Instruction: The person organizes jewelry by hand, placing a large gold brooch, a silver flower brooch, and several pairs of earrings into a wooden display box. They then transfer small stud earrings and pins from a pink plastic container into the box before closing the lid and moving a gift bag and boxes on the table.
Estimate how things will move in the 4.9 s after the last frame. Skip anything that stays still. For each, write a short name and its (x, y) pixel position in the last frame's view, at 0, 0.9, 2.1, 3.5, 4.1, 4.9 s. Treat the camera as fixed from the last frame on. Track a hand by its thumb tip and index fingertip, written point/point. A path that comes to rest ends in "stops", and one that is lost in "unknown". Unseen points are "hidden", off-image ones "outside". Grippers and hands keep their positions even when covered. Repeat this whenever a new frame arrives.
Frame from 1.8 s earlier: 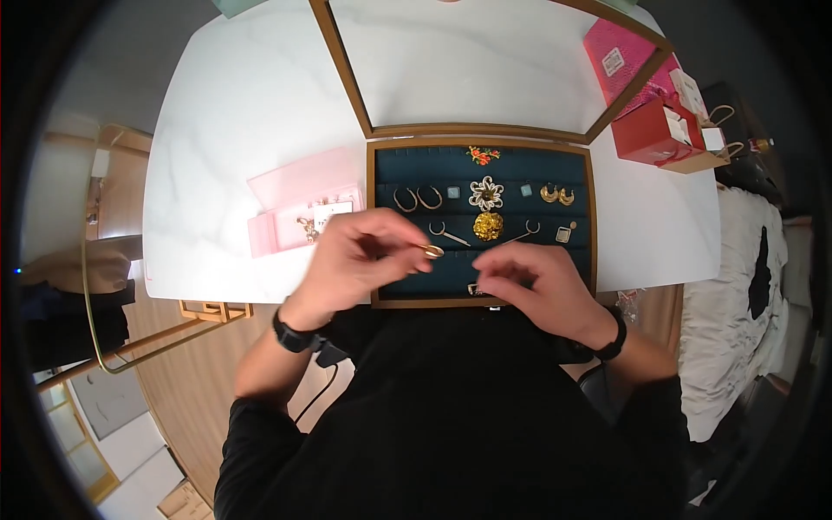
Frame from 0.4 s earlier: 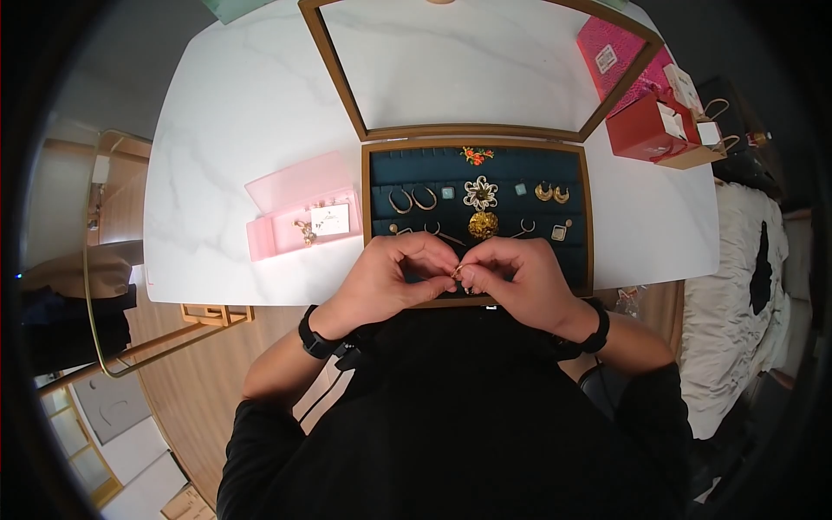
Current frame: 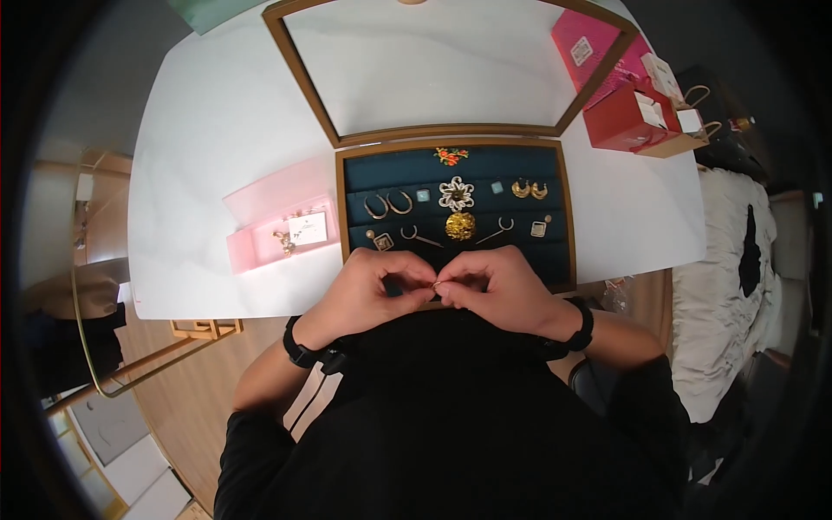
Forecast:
small gold hoop earring with charm: (434, 285) hidden (553, 199) (538, 223) (530, 229) (511, 227)
left hand: (429, 293)/(435, 280) (450, 318)/(457, 321) (354, 280)/(352, 271) (357, 281)/(355, 271) (415, 280)/(410, 268) (509, 241)/(501, 225)
right hand: (443, 290)/(437, 286) (455, 327)/(451, 311) (560, 199)/(561, 194) (544, 219)/(537, 218) (534, 219)/(524, 220) (520, 214)/(514, 216)

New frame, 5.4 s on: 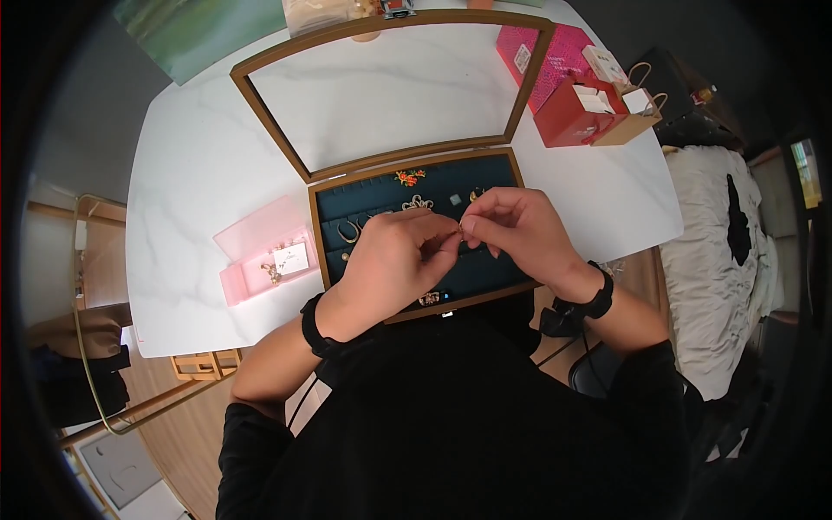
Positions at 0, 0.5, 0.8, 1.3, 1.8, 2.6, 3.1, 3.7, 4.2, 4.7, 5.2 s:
small gold hoop earring with charm: (463, 234) (466, 237) (465, 237) (463, 233) (464, 233) (467, 249) (473, 268) (474, 258) (481, 239) stops
left hand: (450, 243)/(451, 231) (456, 246)/(459, 238) (458, 245)/(459, 233) (454, 242)/(459, 228) (452, 239)/(463, 234) (460, 255)/(471, 249) (467, 278)/(477, 274) (462, 266)/(470, 262) (479, 248)/(475, 245) (477, 247)/(471, 248) (475, 279)/(470, 276)
right hand: (463, 222)/(461, 224) (471, 223)/(465, 227) (471, 227)/(464, 223) (471, 227)/(465, 222) (469, 224)/(467, 227) (474, 247)/(470, 239) (477, 269)/(472, 261) (485, 252)/(478, 246) (489, 237)/(489, 233) stops

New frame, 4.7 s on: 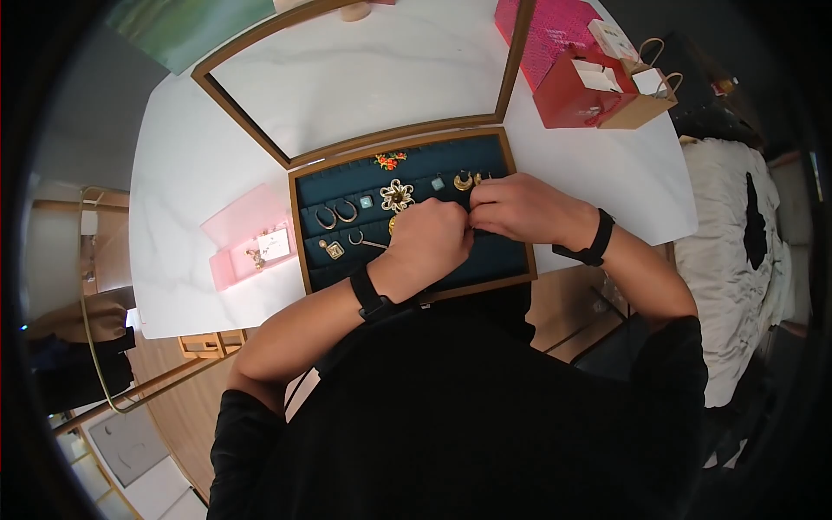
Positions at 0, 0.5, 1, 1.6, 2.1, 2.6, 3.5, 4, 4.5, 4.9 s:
small gold hoop earring with charm: (465, 227) (469, 226) (467, 226) hidden hidden (464, 215) (472, 219) (468, 209) (465, 200) (464, 204)
left hand: (462, 235)/(456, 235) (453, 272)/(447, 268) (455, 276)/(449, 272) (448, 271)/(464, 253) (438, 265)/(445, 252) (464, 225)/(455, 214) (457, 233)/(464, 224) (457, 211)/(457, 202) stops
right hand: (482, 228)/(481, 222) (478, 224)/(477, 218) (478, 223)/(477, 218) (484, 224)/(489, 219) (477, 217)/(483, 209) (468, 215)/(473, 217) (483, 223)/(479, 219) (474, 205)/(474, 198) stops

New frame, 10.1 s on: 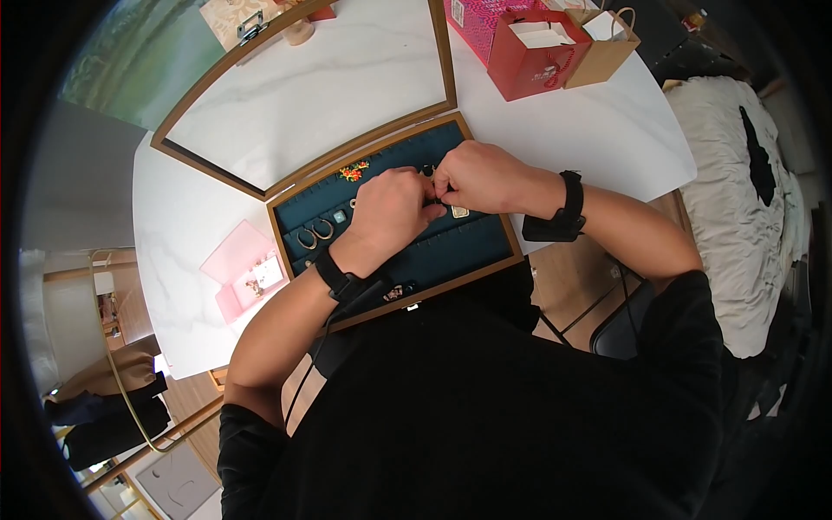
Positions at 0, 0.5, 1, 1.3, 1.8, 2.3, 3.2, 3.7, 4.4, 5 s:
small thin gold earring: hidden hidden hidden hidden hidden hidden hidden (243, 285) (244, 286) (238, 302)
left hand: (434, 213)/(430, 199) (436, 214)/(431, 197) (400, 203)/(398, 186) (350, 219)/(342, 203) (291, 254)/(281, 241) (274, 276)/(261, 265) (233, 286)/(224, 278) (231, 298)/(227, 289) (241, 290)/(242, 282) (238, 310)/(235, 303)
right hand: (451, 196)/(448, 197) (452, 197)/(448, 193) (446, 204)/(445, 199) (444, 205)/(450, 205) (450, 206)/(452, 204) (439, 208)/(439, 195) (448, 202)/(449, 185) (410, 268)/(401, 255) (394, 279)/(384, 266) (371, 293)/(363, 278)

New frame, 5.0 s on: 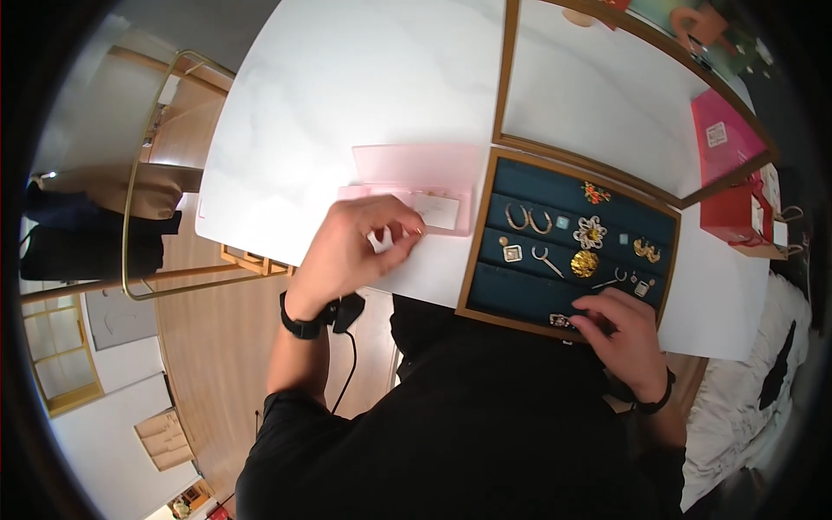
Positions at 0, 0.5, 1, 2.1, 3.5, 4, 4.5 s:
small thin gold earring: (421, 233) (559, 335) (554, 333) (547, 337) (541, 330) stops
left hand: (406, 238)/(413, 230) (546, 335)/(560, 331) (539, 335)/(552, 329) (534, 338)/(546, 332) (523, 329)/(535, 324) stops
right hand: (575, 321)/(579, 304) (557, 337)/(554, 326) (557, 343)/(556, 335) (551, 344)/(550, 336) (548, 337)/(548, 328) stops

